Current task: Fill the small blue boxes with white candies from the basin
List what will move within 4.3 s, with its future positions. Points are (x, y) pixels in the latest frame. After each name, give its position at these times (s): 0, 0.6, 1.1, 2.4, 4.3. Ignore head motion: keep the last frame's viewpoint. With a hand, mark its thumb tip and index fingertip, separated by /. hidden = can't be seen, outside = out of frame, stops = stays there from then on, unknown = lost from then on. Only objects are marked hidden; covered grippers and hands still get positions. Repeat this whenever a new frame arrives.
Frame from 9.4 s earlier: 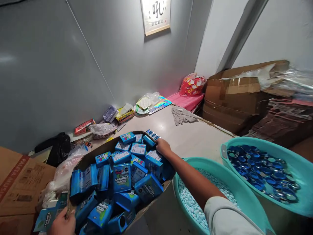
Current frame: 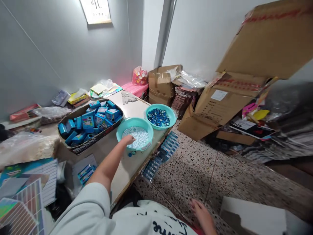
cardboard tray of small blue boxes: (91, 125) (91, 125) (91, 125) (91, 125) (117, 110)
teal basin of white candies: (135, 135) (137, 134) (130, 148) (128, 145) (128, 140)
left hand: (134, 135)/(133, 135) (120, 145)/(119, 144) (121, 159)/(119, 161) (68, 142)/(64, 145) unknown

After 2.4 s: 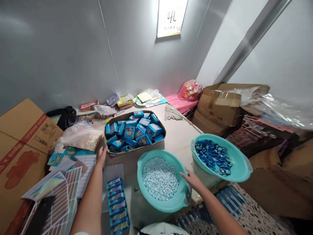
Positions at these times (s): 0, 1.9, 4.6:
cardboard tray of small blue boxes: (134, 134) (158, 127) (162, 125)
teal basin of white candies: (163, 180) (164, 172) (164, 172)
right hand: (181, 172)/(182, 168) (188, 137)/(187, 133) unknown

